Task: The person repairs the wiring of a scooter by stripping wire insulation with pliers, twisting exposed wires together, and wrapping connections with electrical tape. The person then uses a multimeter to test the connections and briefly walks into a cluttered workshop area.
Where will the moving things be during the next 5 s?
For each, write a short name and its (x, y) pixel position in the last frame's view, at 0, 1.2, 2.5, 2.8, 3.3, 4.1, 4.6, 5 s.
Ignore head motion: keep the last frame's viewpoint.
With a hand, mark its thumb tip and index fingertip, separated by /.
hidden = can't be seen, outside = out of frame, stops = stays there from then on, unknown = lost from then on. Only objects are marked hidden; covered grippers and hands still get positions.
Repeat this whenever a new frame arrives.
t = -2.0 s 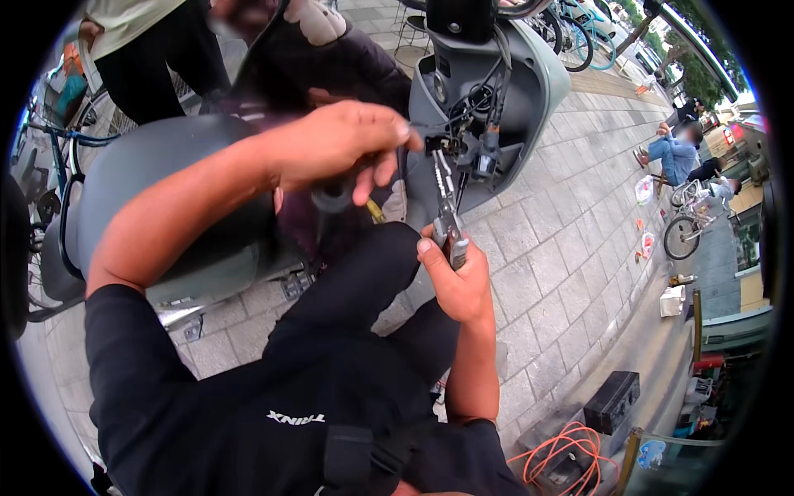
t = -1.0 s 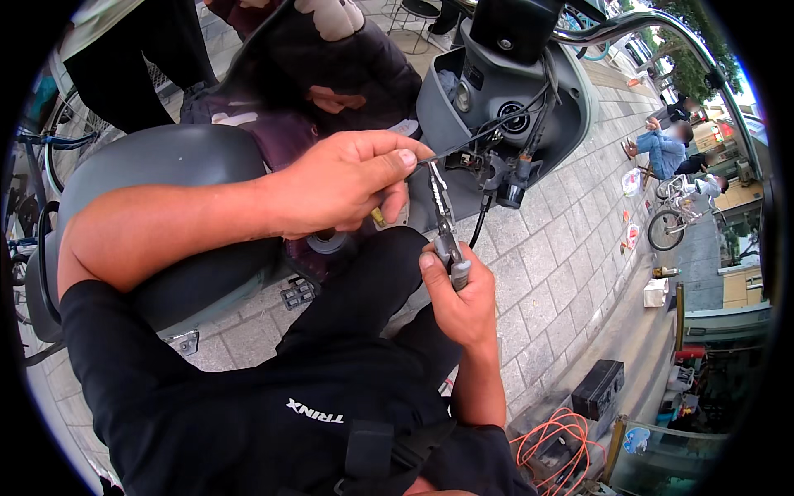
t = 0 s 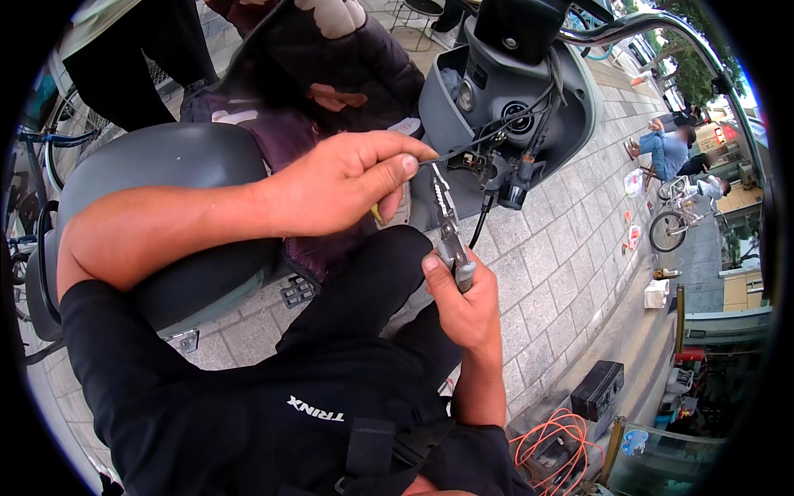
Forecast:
grey wire stripper pliers: (450, 233) (449, 238) (436, 245) (448, 243) (590, 266) (470, 244) (445, 242) (433, 242)
thin black cable with throttle grip: (449, 155) (451, 157) (453, 160) (457, 157) (452, 167) (448, 147) (453, 155) (436, 118)
left hand: (417, 163)/(434, 161) (407, 178)/(425, 164) (429, 168)/(440, 169) (421, 166)/(433, 163) (417, 174)/(424, 173) (422, 157)/(419, 166) (431, 167)/(432, 175) (418, 128)/(423, 136)
right hand: (430, 262)/(431, 264) (432, 266)/(433, 274) (447, 276)/(418, 300) (434, 278)/(412, 282) (568, 282)/(549, 280) (446, 287)/(440, 256) (419, 281)/(416, 252) (412, 281)/(411, 254)

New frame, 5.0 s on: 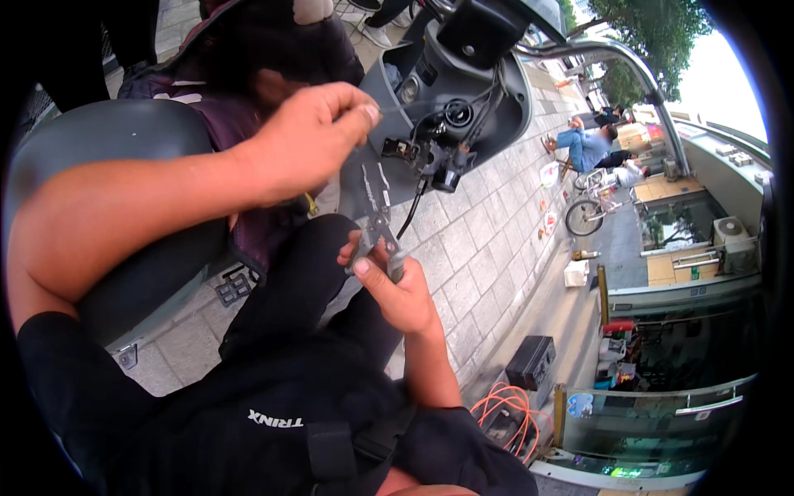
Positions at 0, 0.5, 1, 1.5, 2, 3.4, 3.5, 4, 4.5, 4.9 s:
grey wire stripper pliers: (377, 227) (495, 206) (512, 197) (471, 210) (465, 208) (405, 230) (404, 230) (407, 233) (437, 226) (405, 228)
thin black cable with throttle grip: (392, 110) (390, 108) (384, 106) (383, 113) (383, 138) (413, 156) (411, 156) (409, 162) (410, 177) (427, 162)
black brake lever and switch assembly with mirror stalk: (443, 171) (443, 171) (464, 185) (472, 190) (457, 179) (448, 177) stops
left hand: (376, 118)/(377, 126) (371, 113)/(368, 124) (366, 112)/(365, 120) (356, 120)/(353, 128) (353, 145)/(356, 150) (381, 172)/(394, 161) (380, 173)/(391, 160) (376, 169)/(386, 162) (378, 176)/(392, 172) (396, 160)/(409, 159)
right hand: (360, 265)/(355, 240) (441, 198)/(472, 197) (465, 198)/(477, 184) (447, 201)/(480, 197) (432, 193)/(460, 190) (393, 267)/(382, 259) (394, 266)/(383, 259) (400, 262)/(392, 269) (448, 253)/(425, 272) (422, 246)/(395, 278)

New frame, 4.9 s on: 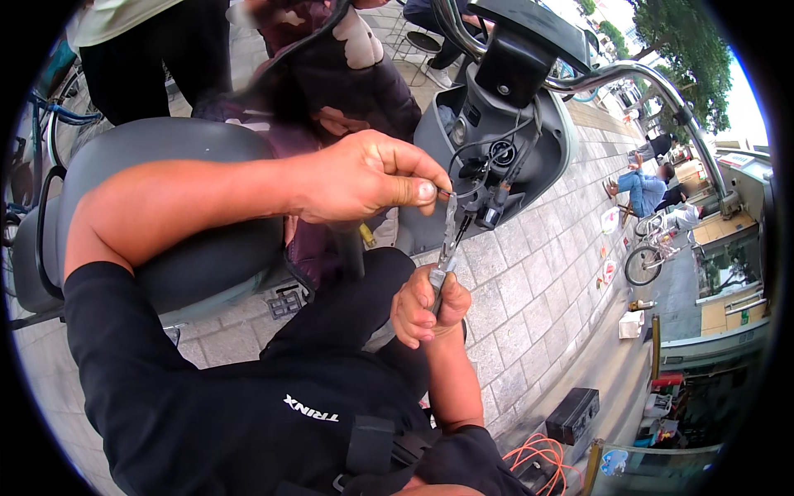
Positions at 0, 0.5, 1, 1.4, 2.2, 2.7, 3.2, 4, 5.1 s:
grey wire stripper pliers: (444, 258) (443, 247) (473, 252) (440, 264) (440, 272) (440, 273) (480, 274) (448, 265) (447, 263)
thin black cable with throttle grip: (463, 195) (469, 183) (453, 188) (441, 200) (439, 205) (435, 203) (444, 192) stops
left hand: (433, 192)/(447, 193) (435, 194)/(451, 197) (431, 183)/(436, 187) (425, 202)/(424, 207) (414, 209)/(423, 209) (413, 212)/(419, 208) (420, 192)/(432, 192) (422, 200)/(430, 199) (420, 200)/(427, 198)
right hand: (459, 276)/(430, 304) (456, 267)/(438, 310) (453, 281)/(442, 259) (425, 287)/(424, 283) (428, 297)/(425, 297) (428, 297)/(427, 305) (483, 299)/(448, 310) (438, 293)/(433, 294) (437, 290)/(436, 299)

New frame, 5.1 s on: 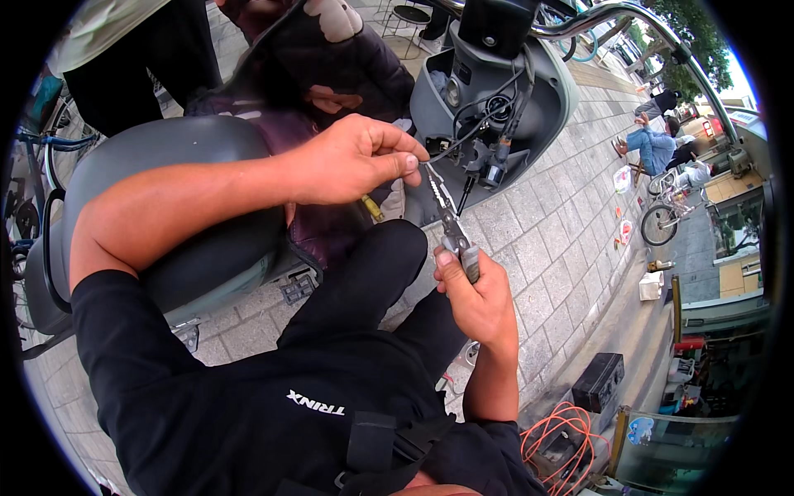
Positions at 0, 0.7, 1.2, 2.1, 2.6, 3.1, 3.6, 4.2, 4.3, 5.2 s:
grey wire stripper pliers: (453, 227) (453, 226) (453, 226) (451, 229) (448, 229) (448, 228) (453, 231) (432, 212) (435, 206) (510, 177)
thin black cable with throttle grip: (438, 156) (439, 155) (438, 157) (437, 158) (437, 160) (437, 158) (441, 160) (455, 123) (460, 121) (435, 179)
left hand: (416, 163)/(424, 161) (415, 163)/(423, 161) (416, 164)/(422, 163) (411, 166)/(419, 166) (410, 169)/(420, 167) (409, 170)/(420, 166) (412, 167)/(423, 164) (424, 132)/(441, 131) (426, 139)/(442, 139) (419, 181)/(412, 194)
right hand: (445, 255)/(446, 265) (445, 256)/(446, 266) (445, 256)/(447, 264) (443, 256)/(443, 265) (441, 258)/(441, 262) (442, 258)/(443, 260) (444, 262)/(437, 270) (451, 233)/(426, 262) (462, 226)/(440, 257) (458, 180)/(458, 166)

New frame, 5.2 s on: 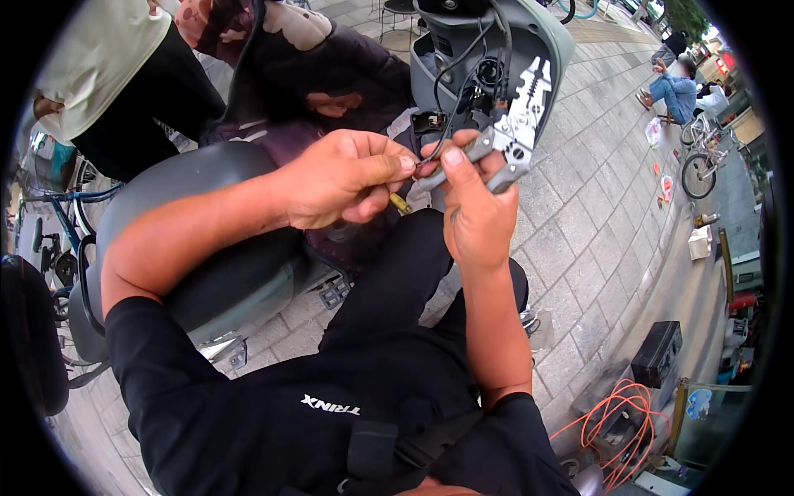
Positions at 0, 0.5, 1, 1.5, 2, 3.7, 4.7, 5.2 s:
grey wire stripper pliers: (509, 139) (483, 126) (477, 168) (438, 187) (461, 227) (531, 157) (546, 169) (538, 167)
thin black cable with throttle grip: (429, 157) (421, 158) (422, 178) (415, 170) (421, 158) (505, 87) (507, 93) (506, 97)
left hand: (411, 163)/(409, 178) (412, 159)/(412, 171) (412, 169)/(413, 178) (410, 182)/(410, 175) (410, 180)/(418, 172) (484, 102)/(486, 104) (486, 103)/(493, 105) (486, 110)/(492, 108)
right hand: (452, 153)/(452, 139) (432, 140)/(443, 128) (427, 194)/(430, 177) (411, 219)/(409, 205) (452, 252)/(468, 229) (566, 191)/(567, 155) (573, 202)/(585, 162) (570, 199)/(576, 162)

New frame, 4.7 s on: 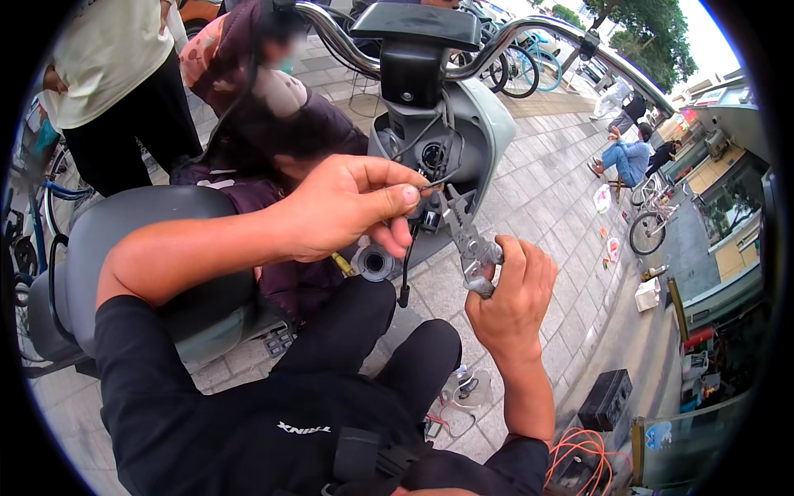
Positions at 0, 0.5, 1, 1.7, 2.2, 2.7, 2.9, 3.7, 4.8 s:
grey wire stripper pliers: (470, 244) (464, 243) (457, 243) (486, 247) (477, 272) (477, 276) (476, 277) (490, 256) (489, 269)
thin black cable with throttle grip: (438, 182) (437, 185) (431, 184) (433, 183) (437, 203) (435, 208) stops
left hand: (418, 192)/(426, 191) (417, 197)/(425, 193) (411, 197)/(416, 192) (412, 194)/(420, 195) (413, 220)/(422, 213) (411, 228)/(418, 220) (409, 228)/(416, 221) (397, 214)/(412, 209) (400, 213)/(418, 211)
right hand: (494, 272)/(504, 238) (491, 269)/(497, 238) (484, 276)/(490, 241) (472, 277)/(477, 255) (475, 312)/(462, 312) (474, 311)/(466, 318) (471, 310)/(465, 315) (533, 273)/(527, 251) (489, 302)/(483, 317)

